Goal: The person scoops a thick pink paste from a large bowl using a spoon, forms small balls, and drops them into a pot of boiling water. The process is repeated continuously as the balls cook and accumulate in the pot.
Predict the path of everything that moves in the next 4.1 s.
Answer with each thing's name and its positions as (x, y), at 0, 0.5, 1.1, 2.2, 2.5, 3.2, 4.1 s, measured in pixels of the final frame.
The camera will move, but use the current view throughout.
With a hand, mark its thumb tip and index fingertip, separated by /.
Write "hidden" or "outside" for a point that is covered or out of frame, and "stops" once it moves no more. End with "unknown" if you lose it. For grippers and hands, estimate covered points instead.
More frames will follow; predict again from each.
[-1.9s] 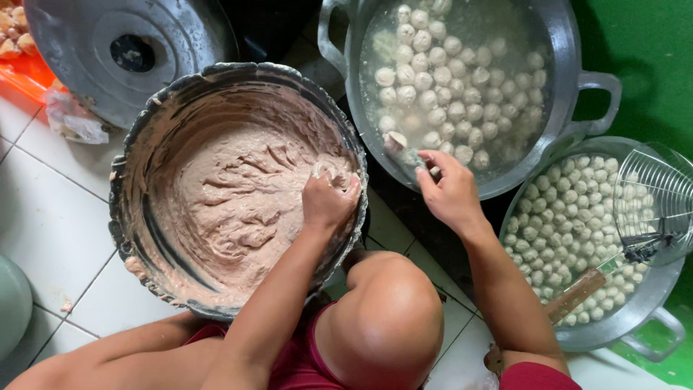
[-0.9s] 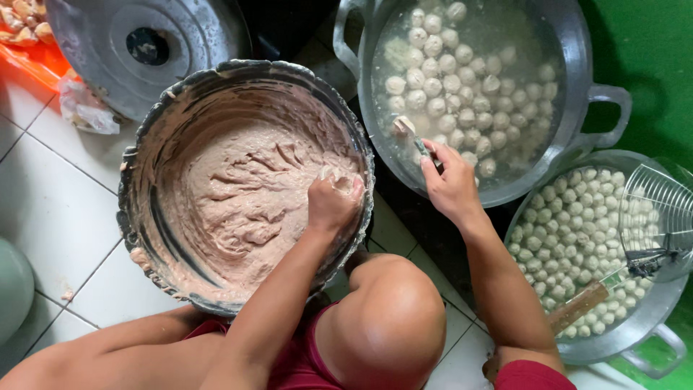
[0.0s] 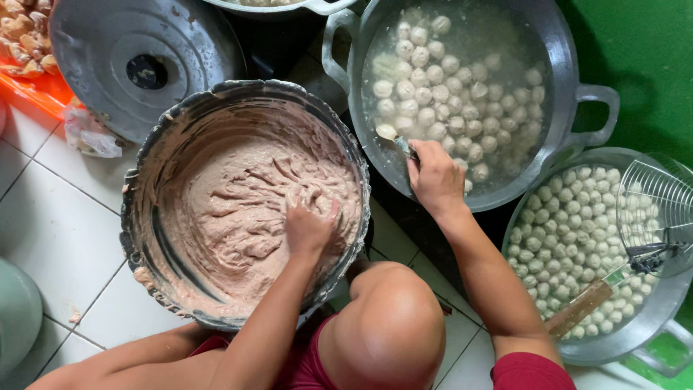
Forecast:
small metal spoon: (402, 144) (388, 186) (407, 170) (394, 187) (371, 210) (380, 198) (419, 164)
left hand: (337, 199)/(313, 191) (364, 184)/(353, 184) (361, 190)/(345, 191) (360, 187)/(351, 190) (362, 200)/(356, 199) (360, 194)/(348, 196) (354, 196)/(347, 201)
right hand: (410, 161)/(411, 143) (400, 200)/(399, 184) (417, 186)/(415, 162) (408, 201)/(400, 181) (383, 221)/(370, 205) (394, 211)/(384, 191) (419, 181)/(418, 161)

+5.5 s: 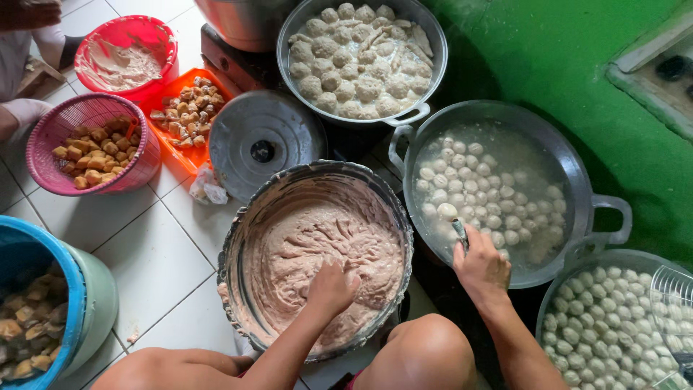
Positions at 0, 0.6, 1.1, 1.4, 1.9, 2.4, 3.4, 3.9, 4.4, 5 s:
small metal spoon: (458, 226) (413, 268) stops
wire skimmer with wooden handle: (674, 377) (674, 377) (669, 376) outside outside outside (401, 87) (392, 78) (365, 82) (484, 195)
left hand: (359, 277)/(339, 264) (344, 314)/(330, 300) (333, 295)/(317, 278) (329, 284)/(316, 269) (335, 279)/(329, 260) (359, 284)/(341, 268) (352, 292)/(340, 285) (352, 292)/(343, 284) (348, 288)/(345, 283) (356, 285)/(360, 278)
right hand: (457, 246)/(465, 226) (433, 284)/(439, 259) outside outside outside outside (401, 128)/(404, 119) (408, 144)/(412, 111) (405, 144)/(388, 97) (396, 207)/(383, 174)

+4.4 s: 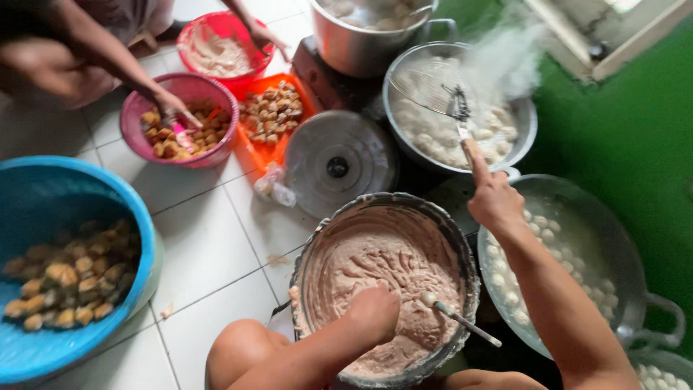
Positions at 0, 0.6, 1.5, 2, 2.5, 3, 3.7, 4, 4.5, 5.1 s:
small metal spoon: (457, 317) (457, 317) (457, 317) (437, 306) (499, 300) (515, 299) (483, 290) (475, 292) (473, 290) (448, 296)
wire skimmer with wooden handle: (463, 130) (554, 270) outside stops
left hand: (388, 320)/(384, 315) (393, 319)/(396, 313) (375, 307)/(363, 290) (312, 307)/(289, 290) (401, 321)/(378, 302) (448, 285)/(434, 286) (441, 285)/(421, 275) (448, 282)/(435, 277) (437, 281)/(418, 274) (442, 286)/(436, 284)
right hand: (480, 195)/(476, 148) (458, 254)/(456, 220) (576, 379)/(591, 374) (450, 321)/(446, 311) (512, 318)/(515, 309) (518, 312)/(517, 302) (491, 300)/(490, 283) (487, 303)/(484, 287) (482, 302)/(480, 283) (460, 308)/(453, 289)

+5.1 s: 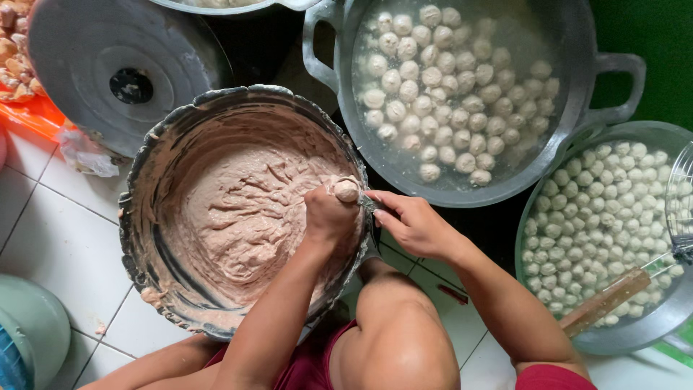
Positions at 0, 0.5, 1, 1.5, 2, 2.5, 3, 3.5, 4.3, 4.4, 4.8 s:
small metal spoon: (365, 202) (409, 144) (372, 192) (394, 164) (361, 198) (400, 159) (362, 200) (432, 146) (373, 203) (375, 205) (411, 160)
left hand: (358, 189)/(351, 190) (349, 168)/(326, 158) (354, 185)/(342, 185) (352, 185)/(334, 187) (352, 186)/(344, 187) (352, 190)/(337, 195) (355, 188)/(347, 188) (276, 125)/(233, 121) (364, 189)/(357, 188) (364, 189)/(358, 185) (355, 186)/(343, 184)
right hand: (379, 214)/(365, 193) (417, 158)/(416, 137) (384, 208)/(377, 185) (403, 184)/(400, 161) (373, 215)/(361, 194) (406, 173)/(405, 148) (373, 215)/(359, 197) (438, 164)/(442, 138) (388, 217)/(379, 199) (384, 217)/(374, 203) (419, 177)/(416, 157)

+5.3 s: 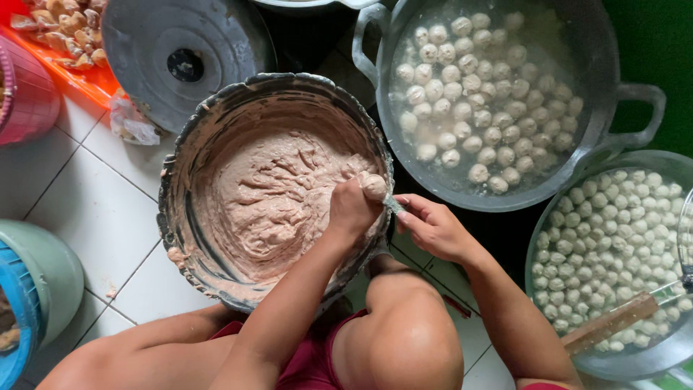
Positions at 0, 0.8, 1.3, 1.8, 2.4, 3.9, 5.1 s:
small metal spoon: (392, 203) (455, 168) (462, 178) (479, 177) (408, 194) (410, 180) (437, 157)
left hand: (384, 190)/(375, 187) (237, 249)/(227, 247) (360, 273)/(355, 273) (303, 139)/(299, 142) (378, 190)/(368, 188) (362, 180)/(345, 180) (357, 178)/(340, 183)
right hand: (403, 214)/(390, 200) (454, 186)/(459, 165) (460, 197)/(466, 177) (479, 189)/(485, 169) (421, 206)/(416, 193) (420, 196)/(415, 180) (444, 172)/(447, 158)

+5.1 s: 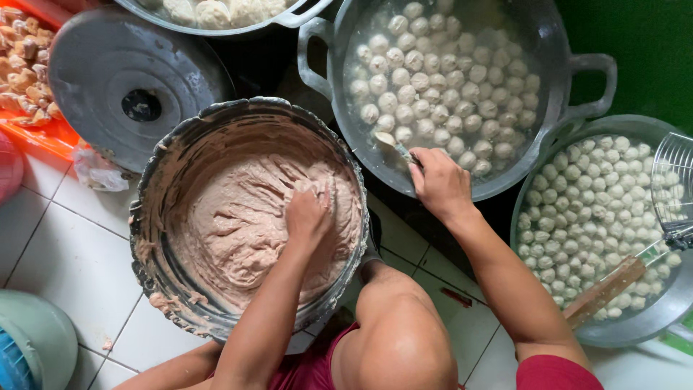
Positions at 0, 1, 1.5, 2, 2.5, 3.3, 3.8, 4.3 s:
small metal spoon: (403, 152) (394, 163) (360, 206) (391, 175) (372, 189) (367, 193) (390, 173) (355, 205)
left hand: (330, 184)/(316, 190) (347, 188)/(334, 188) (348, 193)/(340, 190) (347, 186)/(337, 187) (337, 179)/(327, 183) (353, 189)/(340, 187) (345, 188)/(328, 190) (348, 193)/(340, 192)
right hand: (412, 165)/(413, 151) (405, 175)/(405, 160) (369, 213)/(359, 204) (396, 187)/(390, 168) (383, 200)/(374, 184) (382, 209)/(375, 190) (399, 187)/(395, 166) (370, 220)/(361, 197)

